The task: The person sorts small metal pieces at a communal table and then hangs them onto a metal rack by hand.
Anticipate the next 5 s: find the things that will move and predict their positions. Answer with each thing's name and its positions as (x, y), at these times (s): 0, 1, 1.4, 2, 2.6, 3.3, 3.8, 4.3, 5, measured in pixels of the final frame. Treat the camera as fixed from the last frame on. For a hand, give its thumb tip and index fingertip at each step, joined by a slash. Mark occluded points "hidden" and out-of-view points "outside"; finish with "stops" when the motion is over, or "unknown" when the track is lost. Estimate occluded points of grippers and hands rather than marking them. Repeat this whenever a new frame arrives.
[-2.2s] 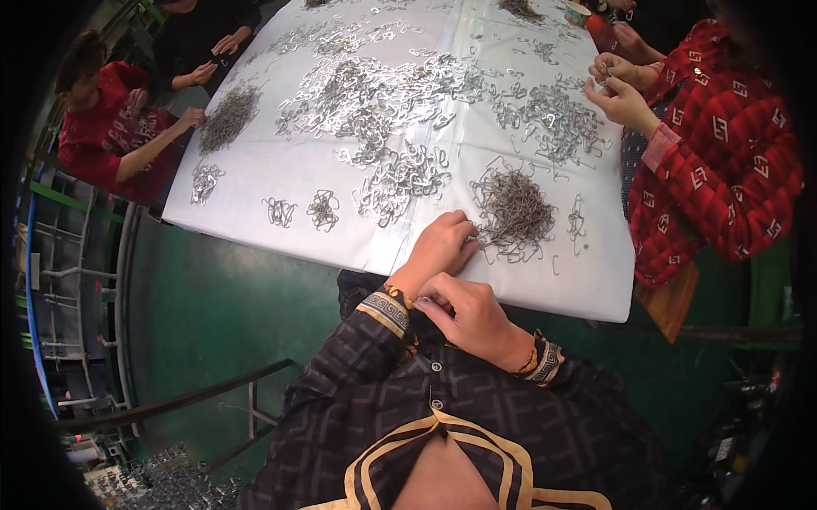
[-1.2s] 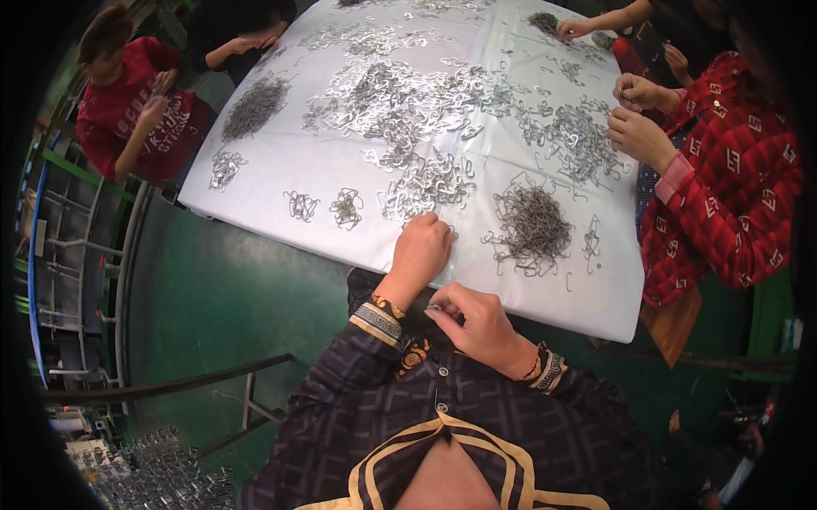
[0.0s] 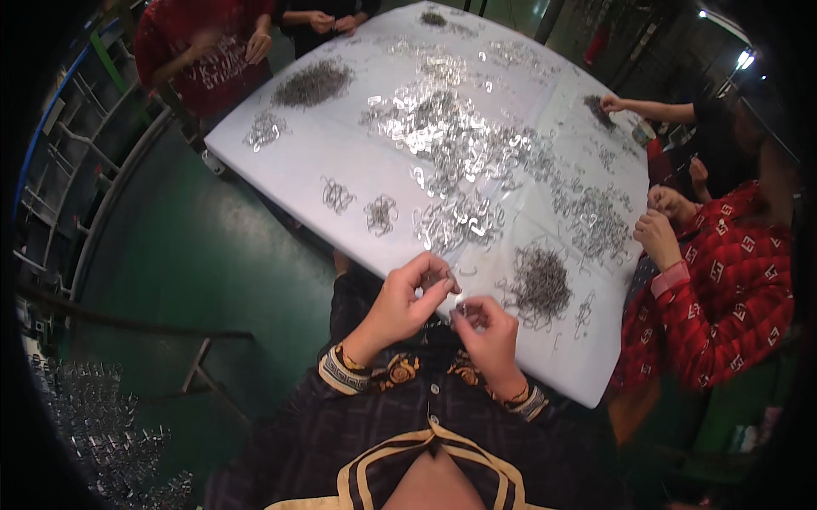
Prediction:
long chain of metal hooks: (460, 306) (439, 307) (450, 303) (448, 311) (447, 319) (449, 318) (445, 318) (451, 315) (446, 326)
flat silver hook: hidden hidden hidden hidden hidden (492, 239) (491, 241) (473, 266) (446, 326)
left hand: (450, 284)/(449, 282) (434, 304)/(437, 298) (439, 310)/(442, 303) (431, 315)/(435, 308) (436, 319)/(436, 315) (436, 315)/(436, 311) (436, 320)/(438, 312) (441, 312)/(442, 309) (440, 325)/(446, 316)
right hand: (456, 312)/(462, 308) (509, 353)/(523, 338) outside (555, 474)/(516, 459) (499, 235)/(503, 230) (487, 252)/(494, 234) (488, 250)/(490, 240) (475, 263)/(475, 260) (460, 334)/(463, 329)

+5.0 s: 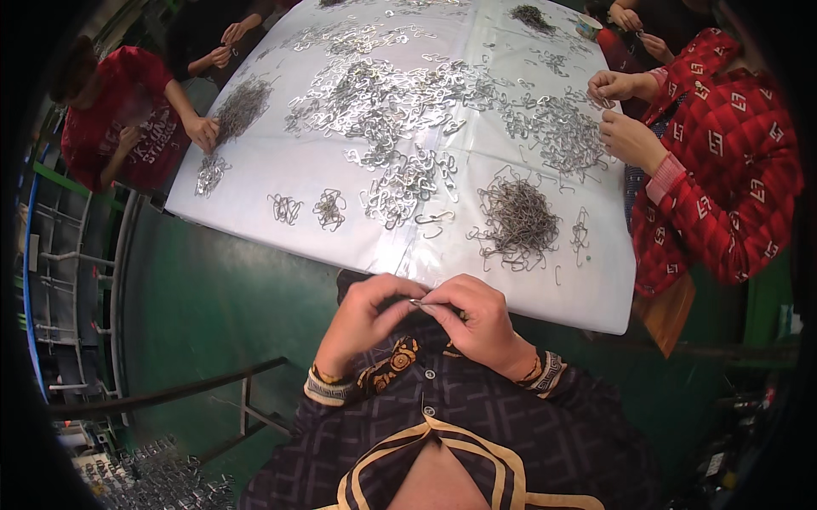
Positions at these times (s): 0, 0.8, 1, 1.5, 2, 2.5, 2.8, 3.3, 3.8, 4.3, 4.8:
long chain of metal hooks: (416, 302) (408, 317) (406, 313) (411, 296) (406, 296) (397, 300) (396, 302) (402, 302) (403, 305) (405, 302) (418, 294)
flat silver hook: hidden hidden hidden hidden hidden hidden hidden (451, 178) (448, 191) (460, 186) (433, 231)
thin wire hook: hidden (458, 235) (443, 233) (404, 254) (399, 279) hidden hidden hidden hidden hidden hidden
left hand: (414, 301)/(417, 291) (453, 242)/(454, 240) (443, 240)/(441, 237) (400, 255)/(398, 255) (396, 295)/(393, 287) (388, 301)/(383, 295) (385, 301)/(383, 297) (391, 301)/(389, 296) (393, 304)/(392, 298) (396, 302)/(395, 296) (409, 292)/(409, 285)
right hand: (431, 307)/(431, 302) (419, 321)/(422, 314) (419, 315)/(422, 310) (423, 303)/(426, 299) (419, 305)/(420, 299) (458, 205)/(462, 188) (459, 197)/(456, 189) (454, 193)/(448, 181) (448, 199)/(451, 185) (458, 182)/(466, 184) (434, 218)/(433, 221)

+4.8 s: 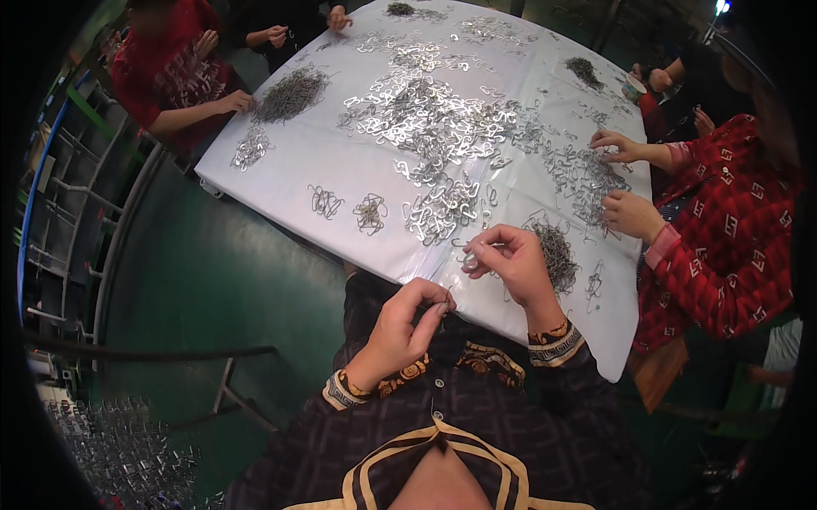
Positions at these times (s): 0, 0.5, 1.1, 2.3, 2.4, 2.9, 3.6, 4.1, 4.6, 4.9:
long chain of metal hooks: (449, 311) (454, 309) (438, 336) (448, 305) (448, 304) (431, 311) (410, 318) (438, 316) (455, 306) (456, 302)
flat silver hook: (470, 256) (457, 299) hidden hidden hidden hidden hidden hidden hidden hidden
flat silver hook: hidden hidden hidden hidden hidden hidden (491, 192) (452, 270) (456, 296) (458, 285)
thin wire hook: hidden hidden (460, 270) (443, 293) (444, 291) (416, 295) hidden hidden hidden hidden
left hand: (441, 308)/(442, 302) (445, 318)/(447, 310) (457, 276)/(459, 272) (441, 302)/(438, 299) (439, 302)/(438, 296) (416, 302)/(413, 297) (400, 317)/(400, 313) (430, 316)/(429, 308) (446, 312)/(444, 302) (450, 312)/(450, 301)
right hand: (474, 244)/(471, 247) (456, 294)/(458, 294) (437, 340)/(450, 335) (444, 311)/(454, 307) (443, 310)/(453, 306) (485, 249)/(490, 243) (486, 202)/(494, 191) (448, 265)/(458, 250) (456, 289)/(465, 275) (458, 288)/(462, 269)

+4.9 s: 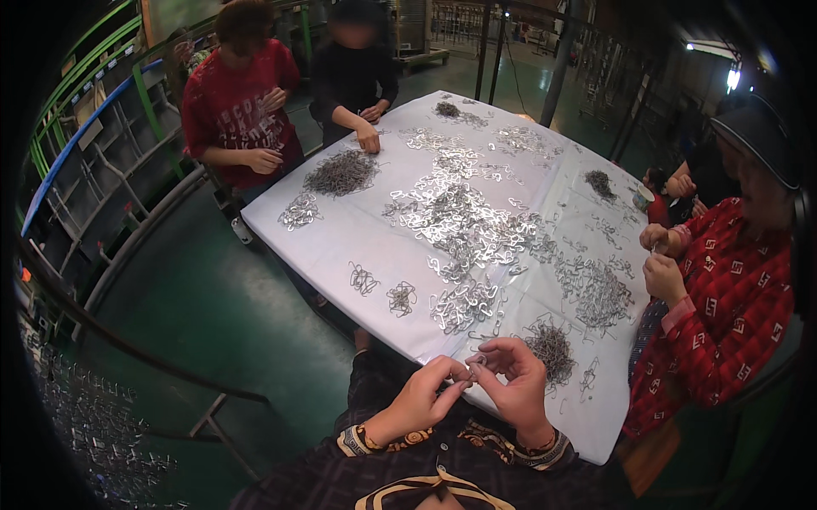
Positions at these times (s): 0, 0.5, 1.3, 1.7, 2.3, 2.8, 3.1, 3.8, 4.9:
long chain of metal hooks: (470, 377) (473, 381) (477, 395) (466, 393) (406, 404) (391, 405) (390, 404) (443, 386) (385, 348)
thin wire hook: hidden hidden hidden hidden hidden hidden (513, 347) (479, 332) (366, 299)
left hand: (462, 387)/(464, 378) (461, 395)/(462, 385) (463, 402)/(468, 391) (451, 382)/(452, 370) (474, 358)/(475, 354) (507, 353)/(503, 353) (503, 354)/(501, 353) (477, 331)/(476, 332) (364, 300)/(366, 294)
right hand: (475, 365)/(480, 350) (472, 372)/(469, 356) (476, 382)/(475, 369) (475, 389)/(474, 376) (448, 411)/(448, 399) (440, 413)/(439, 402) (439, 413)/(441, 400) (459, 385)/(471, 356) (463, 361)/(473, 338)

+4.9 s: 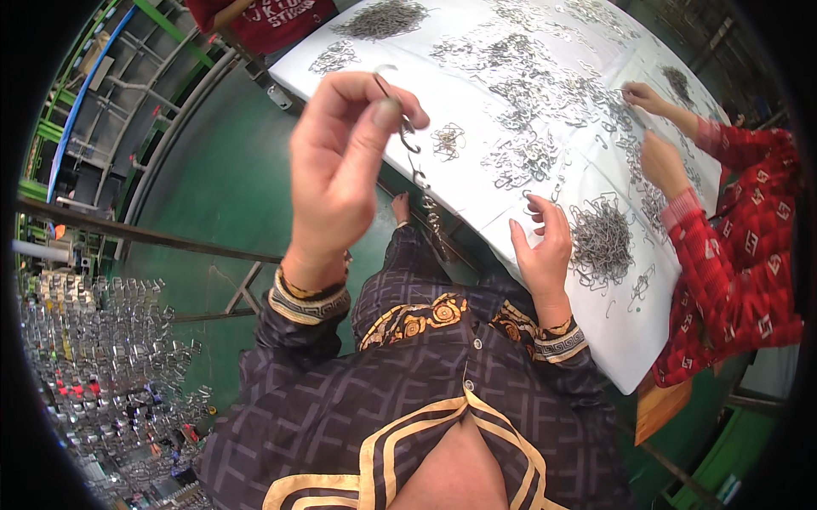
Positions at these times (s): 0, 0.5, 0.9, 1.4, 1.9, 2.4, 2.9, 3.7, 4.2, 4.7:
long chain of metal hooks: (425, 194) (302, 154) (219, 192) (196, 342) (192, 501) outside outside (207, 508) (207, 508) (211, 497)
right hand: (515, 224)/(530, 198) (481, 221)/(491, 188) (470, 224)/(465, 178) (475, 208)/(473, 166) (462, 219)/(477, 168) (464, 217)/(480, 168) (477, 198)/(481, 162) (474, 200)/(476, 163) (480, 194)/(484, 156) (482, 194)/(485, 156)

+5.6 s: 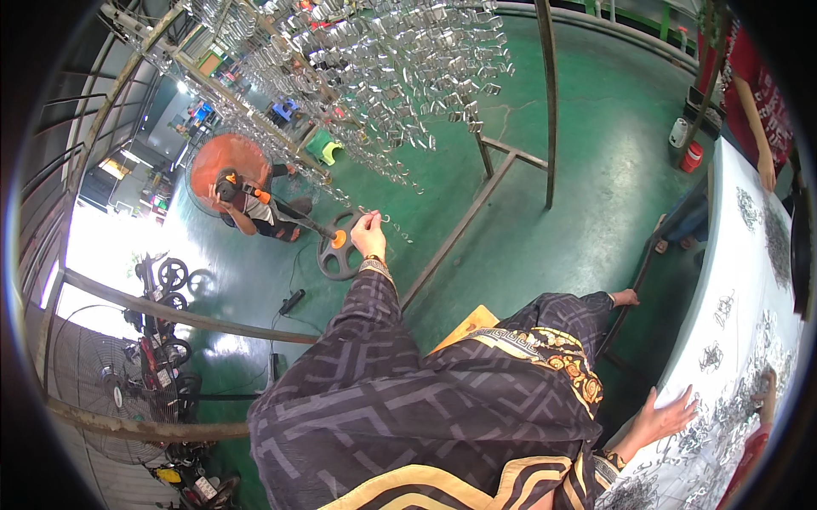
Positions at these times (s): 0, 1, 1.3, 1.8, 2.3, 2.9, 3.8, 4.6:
short chain of metal hooks: (394, 228) (508, 236) (608, 268) (645, 373) (630, 397) (627, 400) (627, 398) (632, 407)
left hand: (376, 215)/(375, 213) (482, 206)/(485, 202) (598, 240)/(603, 239) (646, 354)/(652, 357) (632, 392)/(639, 395) (628, 393)/(633, 397) (629, 394)/(635, 396) (628, 402)/(635, 405)
right hand: (661, 390)/(695, 387) (665, 391)/(691, 400) (662, 437)/(677, 446) (656, 442)/(663, 444) (668, 459)/(672, 463) (672, 458)/(672, 456) (668, 455)/(669, 455) (659, 458)/(655, 459)

